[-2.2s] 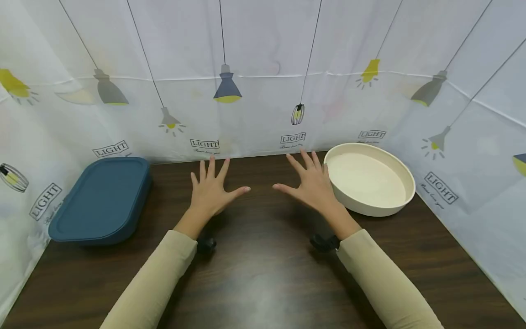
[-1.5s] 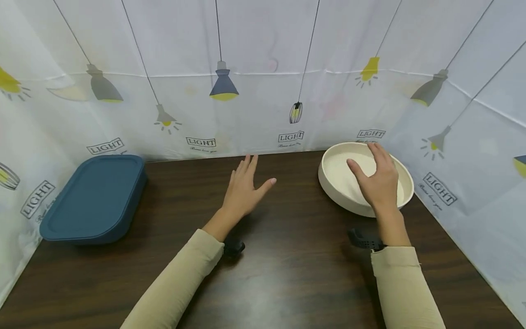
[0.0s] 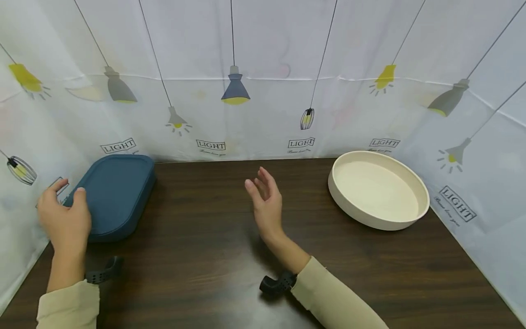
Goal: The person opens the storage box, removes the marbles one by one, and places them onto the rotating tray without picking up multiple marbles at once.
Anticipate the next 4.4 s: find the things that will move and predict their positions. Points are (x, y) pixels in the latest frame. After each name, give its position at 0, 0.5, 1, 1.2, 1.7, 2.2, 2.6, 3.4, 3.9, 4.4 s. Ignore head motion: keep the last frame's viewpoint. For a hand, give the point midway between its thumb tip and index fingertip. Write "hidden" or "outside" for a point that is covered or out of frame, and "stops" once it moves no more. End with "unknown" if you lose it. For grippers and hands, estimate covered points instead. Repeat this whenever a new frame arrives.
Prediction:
blue storage box: (117, 220) (117, 220) (122, 220) (122, 218) (147, 214) (170, 213) (186, 211) (223, 201) (245, 198) (260, 198)
blue box lid: (109, 194) (109, 194) (113, 195) (114, 195) (143, 193) (169, 193) (183, 193) (222, 189) (245, 187) (261, 186)
left hand: (85, 183) (77, 200) (89, 202) (90, 201) (122, 199) (148, 198) (162, 199) (202, 195) (225, 193) (241, 192)
right hand: (260, 174) (210, 193) (194, 199) (186, 201) (191, 200) (204, 199) (220, 198) (259, 195) (280, 193) (295, 194)

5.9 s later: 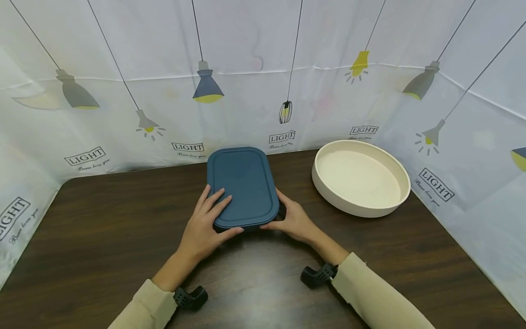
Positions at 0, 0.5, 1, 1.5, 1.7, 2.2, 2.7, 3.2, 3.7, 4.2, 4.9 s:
blue box lid: (242, 186) (242, 185) (229, 176) (195, 165) (192, 168) (178, 180) (168, 185) (165, 180) (165, 180) (164, 200) (174, 205)
left hand: (243, 213) (242, 209) (227, 202) (200, 201) (191, 201) (170, 207) (158, 200) (151, 199) (143, 200) (162, 222) (182, 236)

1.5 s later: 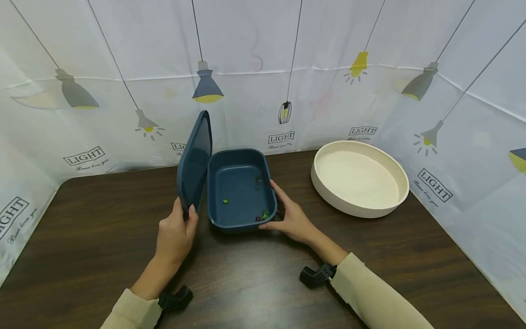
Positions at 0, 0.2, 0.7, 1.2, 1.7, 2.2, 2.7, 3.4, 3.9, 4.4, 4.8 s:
blue box lid: (195, 164) (191, 168) (177, 180) (168, 185) (165, 180) (164, 180) (163, 200) (173, 205) stops
left hand: (199, 201) (190, 201) (170, 207) (157, 200) (150, 199) (142, 200) (161, 222) (182, 236) stops

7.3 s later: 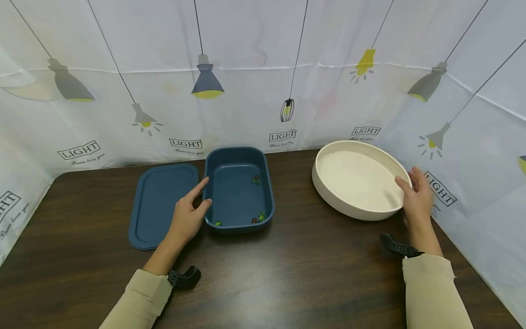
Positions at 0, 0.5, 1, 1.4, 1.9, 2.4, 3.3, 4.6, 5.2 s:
round cream rotating tray: (362, 179) (361, 179) (342, 183) (331, 185) stops
left hand: (217, 187) (216, 186) (213, 185) (212, 185) (232, 192) (256, 199) (263, 211) (265, 213) (251, 184)
right hand: (410, 171) (404, 182) (387, 181) (375, 180) stops

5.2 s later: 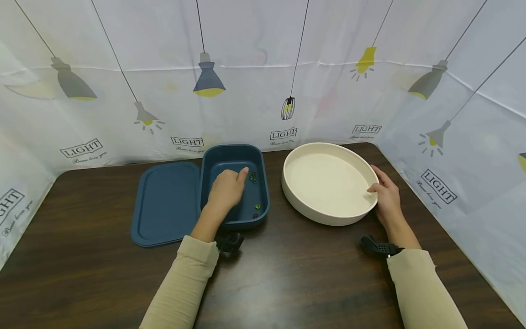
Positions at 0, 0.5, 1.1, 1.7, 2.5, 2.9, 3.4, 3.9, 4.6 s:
green glass marble: hidden hidden hidden (324, 182) (324, 189) (325, 191) stops
left hand: (252, 181) (254, 177) (274, 174) (331, 182) (331, 190) (333, 190) (301, 170) (264, 193) (263, 210)

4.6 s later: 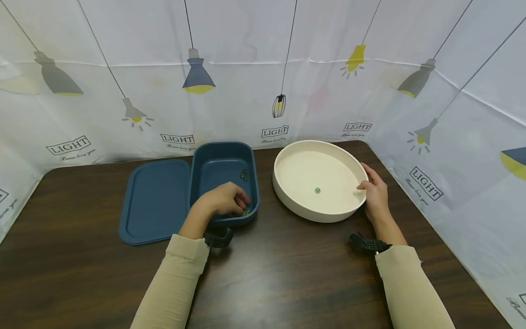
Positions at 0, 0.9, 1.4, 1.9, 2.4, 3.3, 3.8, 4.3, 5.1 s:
yellow-green glass marble: (247, 211) (249, 200) (250, 194) (272, 185) (302, 181) (310, 188) (309, 190) stops
left hand: (253, 208) (256, 210) (258, 195) (279, 186) (309, 181) (315, 187) (314, 188) (304, 176) (248, 205)

